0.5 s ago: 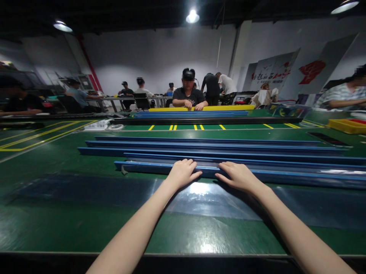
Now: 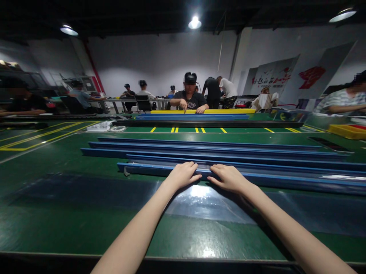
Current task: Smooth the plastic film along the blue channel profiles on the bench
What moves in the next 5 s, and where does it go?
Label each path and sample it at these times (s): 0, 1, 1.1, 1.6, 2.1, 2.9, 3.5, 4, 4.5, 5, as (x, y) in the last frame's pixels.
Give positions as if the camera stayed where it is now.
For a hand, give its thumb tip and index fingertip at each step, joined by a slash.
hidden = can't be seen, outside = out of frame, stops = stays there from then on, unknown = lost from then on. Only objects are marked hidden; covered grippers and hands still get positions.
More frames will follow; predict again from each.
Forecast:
blue channel profile: (256, 176) (260, 177) (264, 177) (267, 178) (265, 177) (264, 178) (256, 177) (252, 177) stops
left hand: (201, 176)/(196, 172) (188, 176)/(184, 172) (187, 176)/(183, 172) (187, 177)/(182, 173) (188, 177)/(180, 174) (189, 182)/(184, 175) (177, 177)/(177, 172) (167, 177)/(169, 171) (165, 177)/(165, 173) (165, 176)/(164, 173)
right hand: (209, 177)/(212, 175) (208, 176)/(211, 178) (212, 176)/(215, 179) (219, 176)/(225, 179) (207, 176)/(210, 177) (211, 180)/(214, 179) (203, 180)/(205, 180) (189, 179)/(192, 178) (178, 177)/(183, 176) (181, 180)/(185, 178)

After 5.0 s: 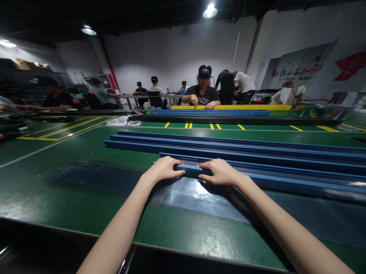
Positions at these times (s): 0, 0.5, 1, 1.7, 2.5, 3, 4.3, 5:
blue channel profile: (287, 180) (287, 179) (288, 180) (296, 181) (296, 182) (284, 177) (266, 172) (250, 169)
left hand: (184, 172)/(182, 168) (183, 171)/(179, 167) (183, 171)/(175, 168) (182, 170)/(170, 168) (211, 175)/(203, 172) (198, 169)/(192, 167) (186, 164)/(188, 164) (214, 166)/(210, 165)
right hand: (201, 177)/(204, 175) (200, 175)/(199, 171) (201, 175)/(203, 175) (223, 177)/(226, 177) (248, 179)/(254, 182) (228, 172)/(232, 173) (256, 173)/(261, 177) (225, 168)/(228, 168)

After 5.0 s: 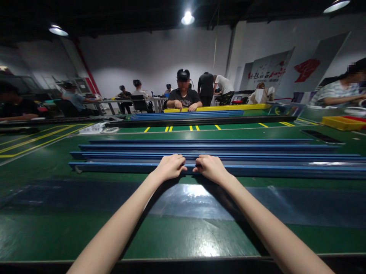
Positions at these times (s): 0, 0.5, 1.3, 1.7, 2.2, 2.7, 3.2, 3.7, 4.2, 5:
blue channel profile: (220, 166) (210, 165) (205, 163) (207, 159) (206, 152) (204, 148) (201, 145) stops
blue channel profile: (207, 151) (207, 151) (207, 151) (207, 151) (207, 151) (207, 151) (207, 151) (200, 152) (199, 140) (202, 155)
left hand: (186, 167)/(182, 166) (165, 166)/(162, 167) (169, 156)/(166, 162) (168, 154)/(166, 159) (167, 149)/(166, 153) (168, 146)/(167, 150) (182, 132)/(182, 136) (185, 135)/(183, 141) (184, 125)/(182, 132) (187, 131)/(183, 139)
right hand: (195, 168)/(198, 168) (209, 169)/(214, 166) (211, 165)/(219, 165) (210, 161)/(217, 161) (206, 154)/(212, 155) (203, 149)/(208, 151) (206, 133)/(209, 136) (201, 132)/(205, 139) (204, 122)/(207, 131) (218, 133)/(222, 143)

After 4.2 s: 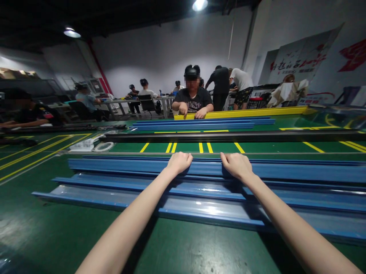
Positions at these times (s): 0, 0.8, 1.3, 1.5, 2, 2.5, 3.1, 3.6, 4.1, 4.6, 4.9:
blue channel profile: (212, 167) (218, 217) (217, 252) (218, 250) (216, 254) (200, 242) (151, 243) (116, 250) (105, 255) (101, 254) (101, 248)
left hand: (190, 154)/(187, 162) (192, 204)/(185, 210) (177, 248)/(171, 256) (170, 243)/(166, 251) (179, 255)/(175, 257) (233, 265)/(222, 243) (174, 249)/(174, 233) (182, 255)/(181, 240) (215, 260)/(207, 250) (198, 246)/(191, 238) (204, 246)/(193, 238)
right hand: (221, 153)/(226, 164) (261, 219)/(265, 232) (254, 270)/outside (244, 270)/outside outside outside/(290, 249) outside/(286, 249) (293, 273)/(294, 272) (245, 263)/(247, 263) (222, 253)/(224, 251) (219, 251)/(223, 251)

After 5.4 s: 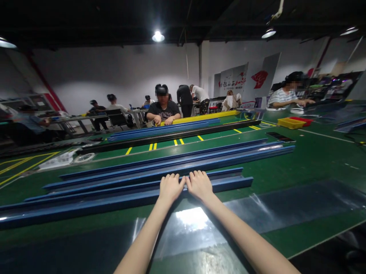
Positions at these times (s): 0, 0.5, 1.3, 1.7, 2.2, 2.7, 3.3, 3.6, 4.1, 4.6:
blue channel profile: (117, 200) (107, 203) (102, 205) (106, 208) (110, 207) (114, 206) stops
clear plastic film strip: (183, 231) (183, 231) (183, 231) (183, 231) (183, 231) (200, 225) (197, 212) (197, 208) (195, 199) (193, 196)
left hand: (183, 178)/(178, 181) (183, 177)/(179, 181) (181, 179)/(180, 184) (202, 193)/(197, 197) (213, 223)/(206, 207) (210, 211)/(205, 204) (204, 194)/(201, 189) (202, 189)/(202, 181) (198, 186)/(197, 186) (199, 187)/(196, 184)
right hand: (187, 178)/(190, 179) (195, 179)/(192, 176) (213, 178)/(211, 174) (213, 178)/(211, 174) (213, 180)/(211, 175) (213, 180)/(211, 174) (210, 188)/(210, 188) (215, 182)/(214, 184) (229, 172)/(225, 173) (230, 169)/(227, 168)

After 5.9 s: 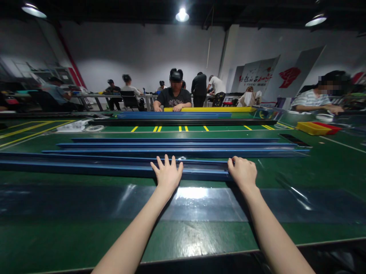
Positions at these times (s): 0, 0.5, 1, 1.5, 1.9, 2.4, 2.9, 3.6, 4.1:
clear plastic film strip: (186, 167) (186, 167) (185, 166) (169, 167) (162, 167) (151, 166) (145, 164) (136, 164) (134, 164)
left hand: (181, 164)/(173, 157) (192, 168)/(188, 160) (182, 163)/(180, 162) (194, 172)/(195, 164) (197, 172)/(196, 168) (197, 172)/(196, 166) (195, 169)/(192, 171) (199, 177)/(200, 170) (191, 165)/(185, 171)
right hand: (231, 159)/(233, 165) (215, 161)/(219, 164) (221, 158)/(222, 163) (212, 165)/(212, 164) (218, 160)/(219, 165) (213, 163)/(215, 166) (214, 162)/(213, 164) (209, 165)/(206, 161) (219, 159)/(219, 165)

